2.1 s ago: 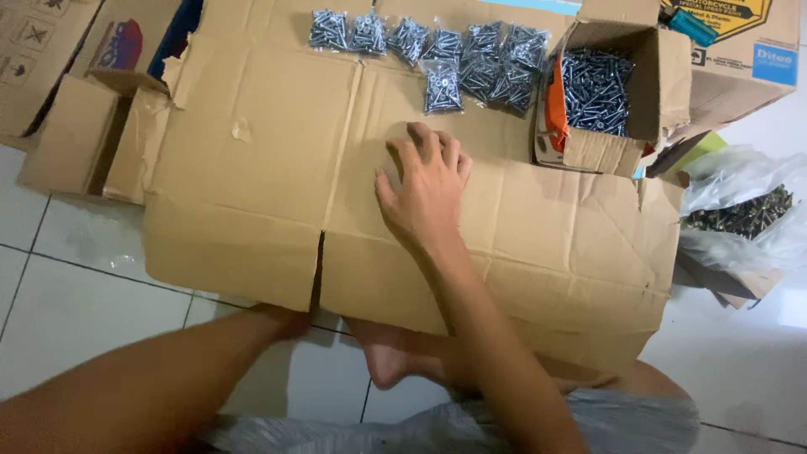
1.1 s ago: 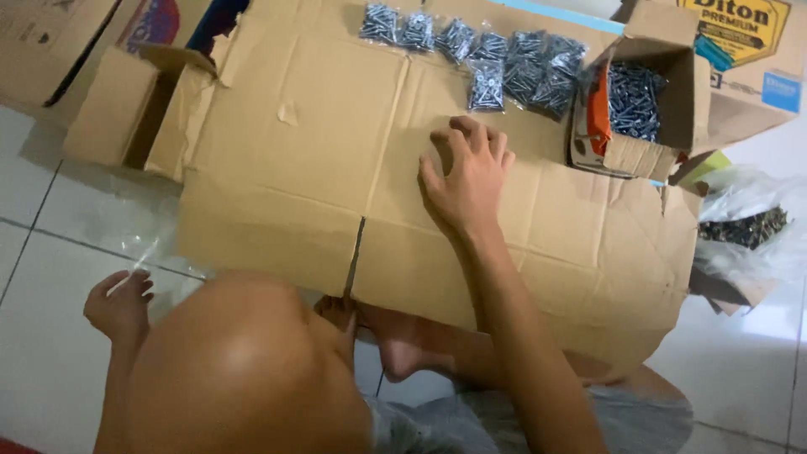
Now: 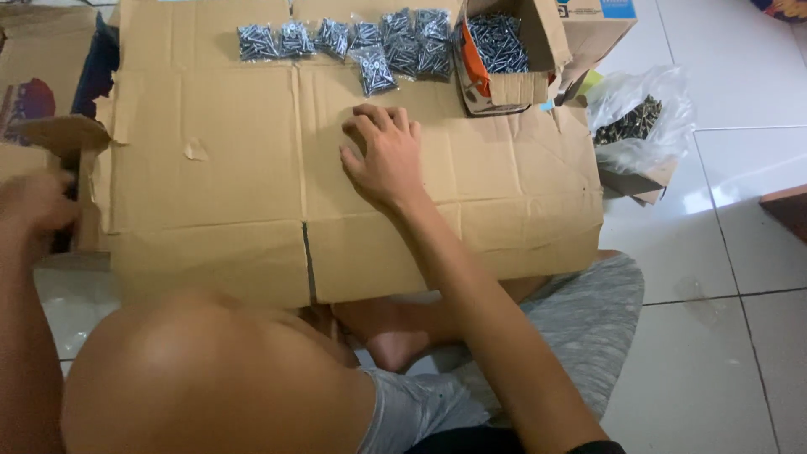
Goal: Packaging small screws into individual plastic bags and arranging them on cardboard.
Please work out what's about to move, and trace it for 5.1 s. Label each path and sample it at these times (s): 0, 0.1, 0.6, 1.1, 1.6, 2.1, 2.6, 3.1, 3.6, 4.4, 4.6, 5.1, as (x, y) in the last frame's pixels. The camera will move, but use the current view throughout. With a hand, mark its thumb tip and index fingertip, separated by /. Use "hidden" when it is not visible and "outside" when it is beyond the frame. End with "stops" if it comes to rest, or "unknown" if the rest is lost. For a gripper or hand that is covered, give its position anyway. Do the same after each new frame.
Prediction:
clear plastic bag: hidden hidden hidden hidden hidden hidden (322, 131) (361, 149) (359, 161) (372, 142) (361, 146) (352, 150)
small packet of silver screws: (375, 72) (375, 72) (375, 72) (359, 77) stops
right hand: (342, 147)/(347, 132) (344, 151)/(348, 134) (363, 116)/(364, 76) (344, 101)/(364, 66) (362, 130)/(379, 79) (378, 143)/(382, 115) (341, 148)/(339, 135) (364, 148)/(375, 125) (367, 163)/(382, 150) (403, 124)/(406, 127) (394, 133)/(399, 135) (379, 137)/(369, 144)

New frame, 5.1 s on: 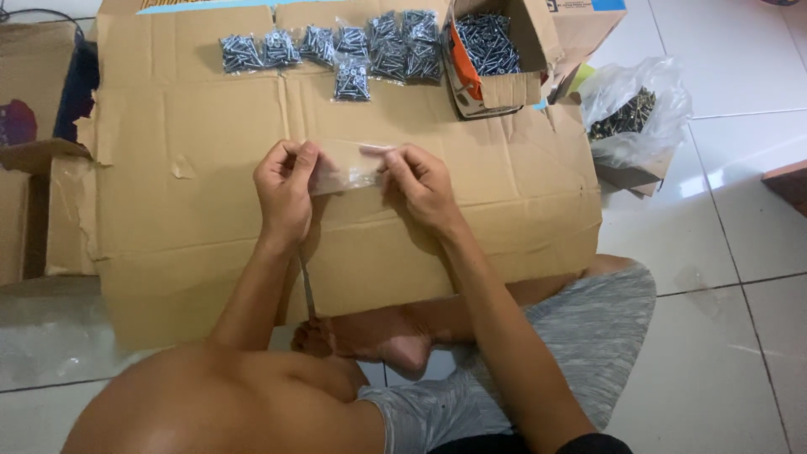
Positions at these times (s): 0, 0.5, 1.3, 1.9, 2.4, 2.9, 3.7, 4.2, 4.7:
clear plastic bag: (349, 168) (349, 174) (331, 155) (339, 160) (348, 151) (344, 159) (348, 167) (340, 156) (342, 154)
long dark screw: hidden hidden hidden hidden hidden (524, 133) (378, 155) (397, 151) (382, 163)
left hand: (311, 142)/(315, 157) (330, 160)/(344, 136) (308, 154)/(319, 128) (319, 155)/(324, 126) (319, 152)/(331, 132) (324, 154)/(334, 131) (329, 160)/(317, 139) (324, 149)/(310, 139) (334, 154)/(320, 144)
right hand: (377, 155)/(367, 161) (362, 184)/(362, 184) (609, 123)/(620, 116) (605, 124)/(622, 118) (626, 121)/(624, 123) (535, 139)/(535, 131) (392, 142)/(388, 134) (411, 155)/(415, 146) (394, 164)/(397, 152)

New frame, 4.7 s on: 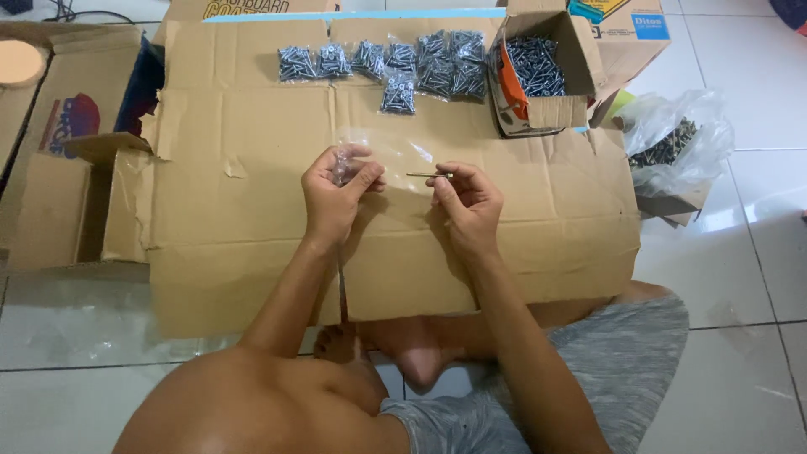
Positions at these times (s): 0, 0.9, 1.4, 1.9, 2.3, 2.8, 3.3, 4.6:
clear plastic bag: (388, 164) (381, 174) (385, 190) (378, 190) (376, 185) (395, 180) (411, 174) (372, 147)
long dark screw: (427, 175) (404, 173) (404, 183) (380, 179) (375, 175) (375, 167) (379, 174) (344, 155)
left hand: (381, 163)/(368, 153) (407, 197)/(399, 166) (404, 208)/(403, 174) (400, 210)/(398, 175) (395, 205)/(393, 172) (391, 191)/(387, 171) (389, 181)/(390, 160) (344, 154)/(337, 129)
right hand: (439, 177)/(442, 165) (400, 180)/(402, 163) (413, 183)/(411, 163) (397, 172)/(385, 172) (386, 168)/(385, 170) (428, 169)/(431, 169) (433, 181)/(439, 185) (634, 156)/(647, 161)

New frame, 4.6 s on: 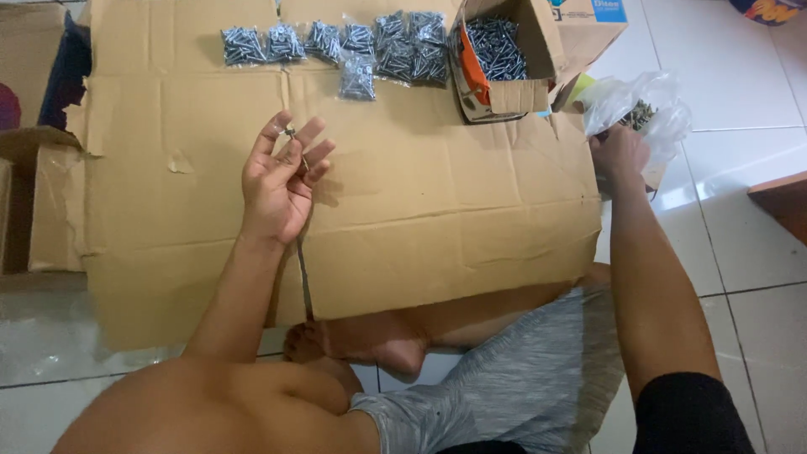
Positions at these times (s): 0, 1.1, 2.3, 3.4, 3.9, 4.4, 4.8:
clear plastic bag: (328, 136) (362, 138) (339, 162) (335, 161) (354, 164) (350, 161) (359, 152)
long dark screw: (298, 146) (318, 155) (323, 161) (325, 159) (328, 167) (331, 172) (336, 171)
long dark screw: hidden (434, 147) (358, 153) (329, 168) (332, 163) (330, 178) (336, 177)
left hand: (298, 145)/(289, 118) (327, 163)/(316, 125) (332, 163)/(334, 138) (319, 157)/(336, 141) (332, 167)/(325, 127) (331, 169)/(331, 144) (324, 160)/(333, 143)
right hand: (594, 139)/(607, 144) (447, 154)/(459, 139) (376, 179)/(367, 155) (336, 163)/(336, 167) (371, 155)/(372, 162) (359, 145)/(364, 154) (382, 130)/(387, 138)

